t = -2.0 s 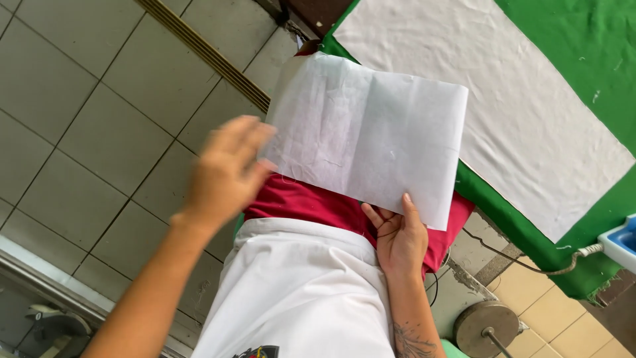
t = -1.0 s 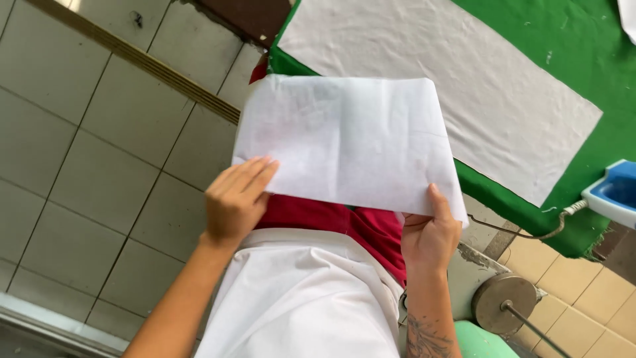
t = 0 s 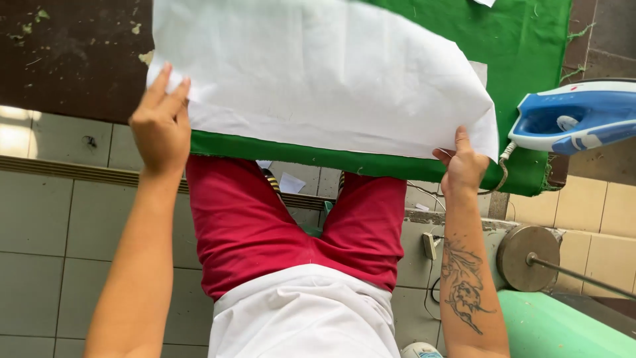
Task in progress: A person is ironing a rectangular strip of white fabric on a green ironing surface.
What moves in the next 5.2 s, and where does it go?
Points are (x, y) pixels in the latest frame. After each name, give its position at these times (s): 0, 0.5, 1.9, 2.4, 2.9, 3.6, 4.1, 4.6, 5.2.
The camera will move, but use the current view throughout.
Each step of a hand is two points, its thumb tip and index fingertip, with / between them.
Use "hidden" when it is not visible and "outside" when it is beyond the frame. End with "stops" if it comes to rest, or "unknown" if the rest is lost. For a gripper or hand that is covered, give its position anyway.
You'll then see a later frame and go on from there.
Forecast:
white rectangular interfacing sheet: (320, 78) (338, 93) (344, 99) (341, 97) (333, 96) (326, 100) (345, 96) (345, 95) (341, 90)
left hand: (181, 90)/(187, 78) (215, 133)/(207, 116) (384, 137)/(405, 115) (388, 138)/(399, 102) (386, 139)/(397, 101) (386, 137)/(396, 98) (205, 26)/outside (199, 51)/(182, 51) (197, 46)/(176, 37)
right hand: (461, 128)/(467, 128) (459, 137)/(514, 130) (467, 165)/(503, 146) (426, 93)/(451, 69) (395, 86)/(419, 57) (426, 75)/(458, 54) (429, 68)/(461, 52) (429, 67)/(462, 52) (431, 68)/(467, 53)

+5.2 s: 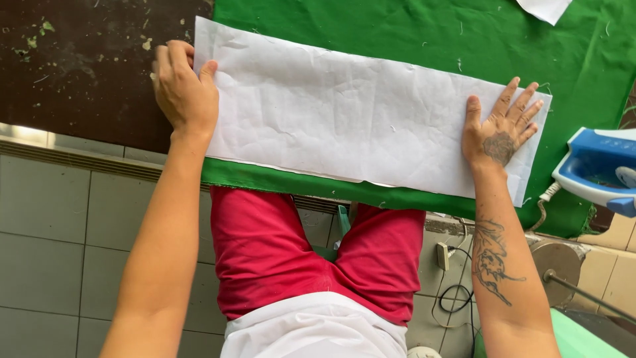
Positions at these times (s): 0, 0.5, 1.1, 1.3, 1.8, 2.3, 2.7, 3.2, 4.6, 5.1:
white rectangular interfacing sheet: (370, 119) (353, 118) (367, 117) (374, 114) (367, 113) (366, 113) (368, 113) (363, 110) (361, 109) (361, 105)
left hand: (214, 65)/(192, 59) (420, 144)/(429, 106) (193, 156)/(194, 143) (187, 146)/(189, 143) (191, 143)/(193, 147) (183, 139)/(188, 134) (217, 125)/(218, 112) (342, 197)/(363, 181) (346, 203)/(361, 185) (345, 190)/(351, 181)

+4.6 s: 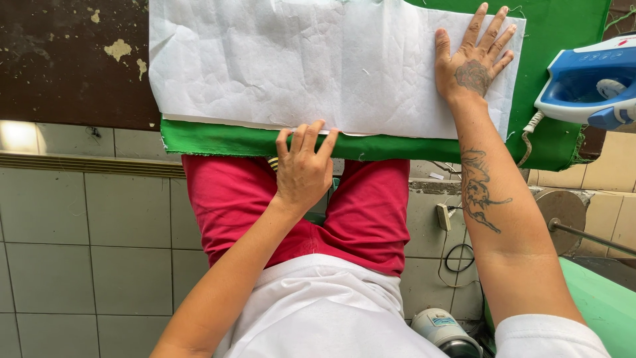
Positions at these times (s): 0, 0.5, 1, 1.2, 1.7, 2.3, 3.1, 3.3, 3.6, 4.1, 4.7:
white rectangular interfacing sheet: (338, 66) (340, 64) (339, 66) (337, 68) (335, 71) (327, 72) (323, 69) (313, 73) stops
blue and white steam iron: (592, 86) (592, 86) (592, 86) (592, 86) (592, 86) (592, 86) (592, 86) (592, 86) outside (438, 104) (420, 89)
left hand: (324, 152)/(336, 131) (319, 136)/(324, 126) (165, 71)/(157, 78) (162, 83)/(155, 93) (223, 75)/(214, 37) (366, 116)/(365, 64) (370, 117)/(368, 68) (370, 116)/(368, 68) (370, 119)/(367, 68) (366, 120)/(363, 70) (365, 118)/(362, 69)
right hand: (443, 29)/(487, 6) (444, 29)/(489, 6) (445, 30)/(489, 7) (444, 30)/(489, 5) (444, 30)/(491, 5) (429, 36)/(479, 8) (489, 105)/(525, 97) (556, 119)/(628, 143) (611, 93)/outside (450, 91)/(452, 106) (427, 63)/(429, 86)

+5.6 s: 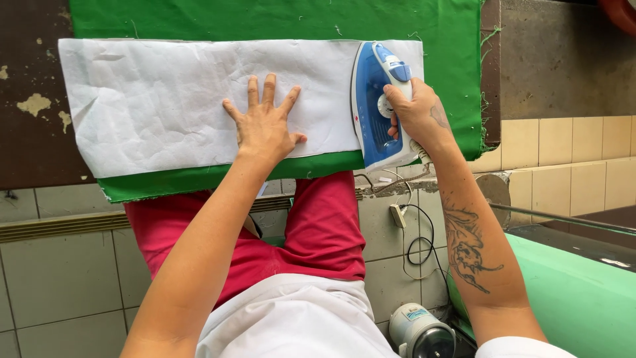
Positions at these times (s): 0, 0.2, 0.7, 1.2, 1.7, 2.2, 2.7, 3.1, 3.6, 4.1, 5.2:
blue and white steam iron: (384, 104) (391, 104) (403, 91) (417, 126) (429, 102) (463, 72) (412, 121) (427, 155) (457, 147) (401, 134) (454, 149)
right hand: (387, 86)/(394, 98) (396, 82)/(399, 93) (410, 65)/(416, 80) (422, 112)/(430, 125) (437, 79)/(442, 90) (475, 42)/(478, 62) (419, 112)/(428, 123) (432, 154)/(445, 161) (462, 144)/(473, 153) (405, 136)/(415, 140) (467, 149)/(472, 154)

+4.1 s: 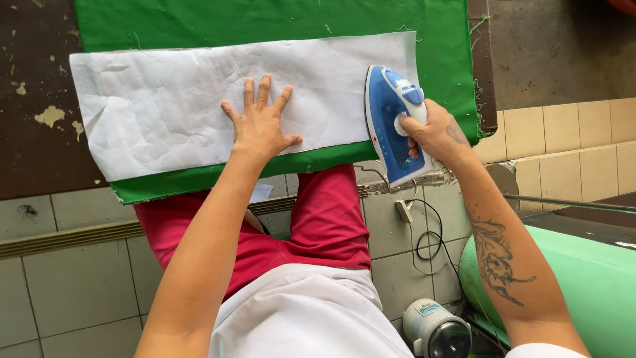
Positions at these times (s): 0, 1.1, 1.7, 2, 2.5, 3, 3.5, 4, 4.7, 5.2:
white rectangular interfacing sheet: (250, 101) (250, 101) (250, 101) (250, 101) (263, 101) (271, 99) (268, 99) (267, 101) (264, 99) (260, 101)
blue and white steam iron: (396, 124) (450, 135) (409, 94) (408, 73) (406, 70) (416, 70) (405, 68) (406, 72) (460, 81) (388, 93)
left hand: (299, 142)/(290, 92) (300, 142)/(288, 88) (297, 143)/(284, 88) (261, 141)/(235, 85) (137, 122)/(99, 90) (112, 124)/(64, 113) (98, 110)/(81, 117) stops
right hand: (398, 123)/(408, 127) (459, 130)/(465, 135) (414, 77)/(420, 85) (414, 58)/(420, 65) (408, 53)/(417, 64) (420, 52)/(427, 60) (411, 54)/(419, 61) (411, 56)/(419, 63) (463, 51)/(472, 64) (392, 74)/(402, 89)

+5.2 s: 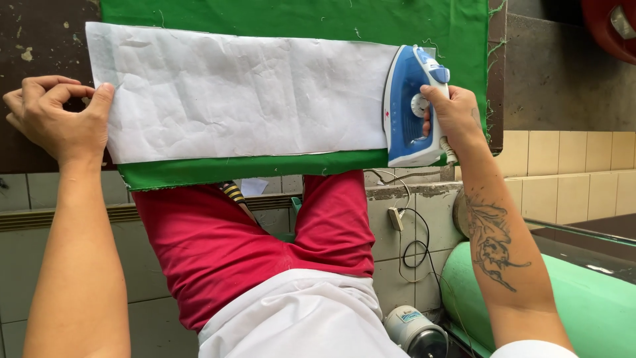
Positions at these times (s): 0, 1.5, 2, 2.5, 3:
blue and white steam iron: (415, 105) (345, 115) (311, 118) (270, 123) (230, 117)
right hand: (422, 87)/(429, 103) (349, 102)/(357, 111) (311, 104)/(322, 115) (267, 109)/(279, 119) (223, 103)/(239, 114)

